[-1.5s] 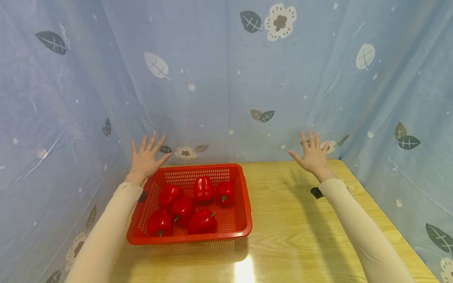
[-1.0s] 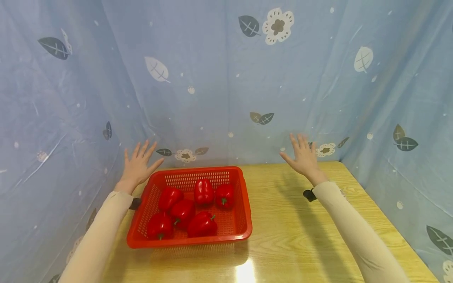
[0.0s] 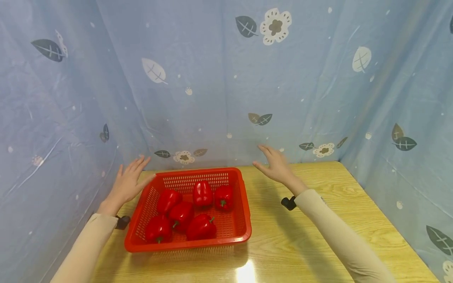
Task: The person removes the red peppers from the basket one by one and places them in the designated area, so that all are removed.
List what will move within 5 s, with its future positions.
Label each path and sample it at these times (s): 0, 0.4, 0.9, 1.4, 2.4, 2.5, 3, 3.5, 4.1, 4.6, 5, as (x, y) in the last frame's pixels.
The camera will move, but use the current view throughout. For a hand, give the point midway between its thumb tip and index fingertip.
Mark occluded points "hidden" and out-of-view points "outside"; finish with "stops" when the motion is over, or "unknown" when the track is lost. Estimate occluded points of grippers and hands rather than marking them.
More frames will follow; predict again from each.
red bell pepper: (224, 198) (224, 198) (224, 198) (224, 198) (223, 197) (223, 197) (223, 197) (221, 196) (222, 190) (223, 186) (224, 182)
left hand: (152, 167) (153, 177) (154, 184) (156, 188) stops
right hand: (257, 154) (241, 162) (227, 178) (223, 189) (221, 195) (221, 195) (221, 195) (220, 192) (221, 186) (224, 181) (224, 177)

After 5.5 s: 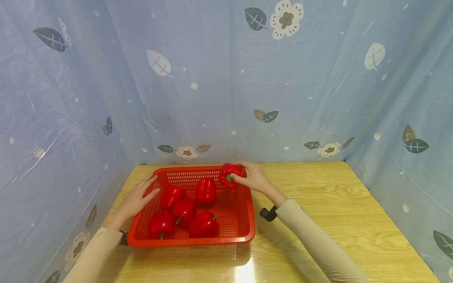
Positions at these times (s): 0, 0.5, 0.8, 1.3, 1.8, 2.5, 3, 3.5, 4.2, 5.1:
red bell pepper: (231, 175) (237, 170) (241, 169) (248, 170) (254, 174) (261, 177) (266, 179) (273, 183) (282, 188) (285, 191)
right hand: (233, 171) (239, 167) (244, 166) (251, 166) (258, 170) (266, 173) (272, 174) (278, 178) (287, 184) (289, 188)

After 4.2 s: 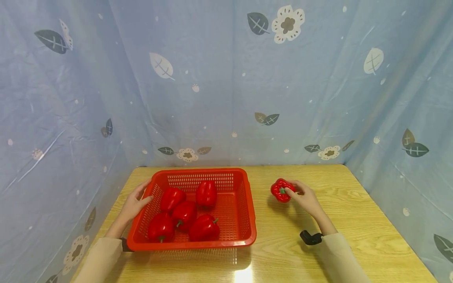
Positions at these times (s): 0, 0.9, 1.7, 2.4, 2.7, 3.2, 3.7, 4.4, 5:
right hand: (287, 187) (290, 190) (288, 191) (285, 190) (284, 188) (281, 181) (275, 178) (262, 176) (251, 174)

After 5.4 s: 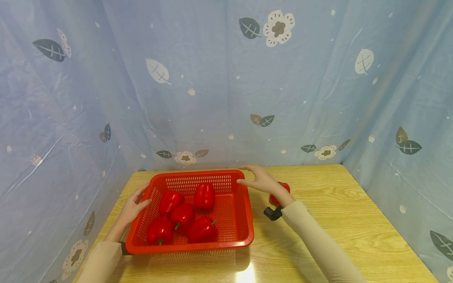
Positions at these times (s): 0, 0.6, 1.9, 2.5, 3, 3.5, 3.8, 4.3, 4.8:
red bell pepper: (205, 197) (205, 197) (205, 197) (204, 195) (204, 196) (203, 195) (204, 195) (205, 191) (208, 186)
right hand: (239, 175) (224, 177) (203, 189) (202, 192) (203, 193) (203, 193) (203, 193) (204, 189) (208, 184)

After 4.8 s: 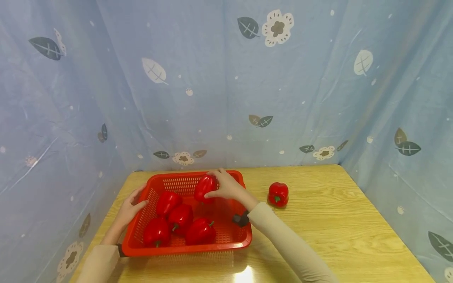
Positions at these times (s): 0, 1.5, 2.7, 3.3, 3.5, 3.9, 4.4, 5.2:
red bell pepper: (206, 187) (222, 177) (244, 169) (256, 169) (260, 169) (268, 170) (279, 172) (296, 178)
right hand: (206, 186) (224, 174) (248, 166) (260, 166) (265, 166) (273, 167) (286, 168) (304, 174)

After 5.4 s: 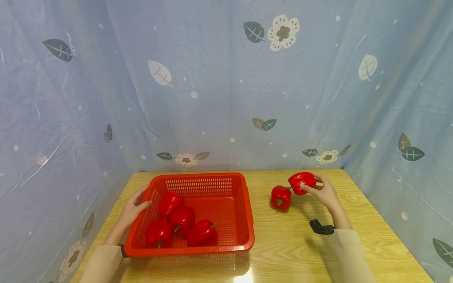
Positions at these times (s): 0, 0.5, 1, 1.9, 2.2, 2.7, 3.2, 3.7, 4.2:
red bell pepper: (302, 183) (306, 188) stops
right hand: (310, 179) (314, 185) (315, 189) (318, 191) (318, 189) (318, 185) (312, 181) (299, 180) (287, 178)

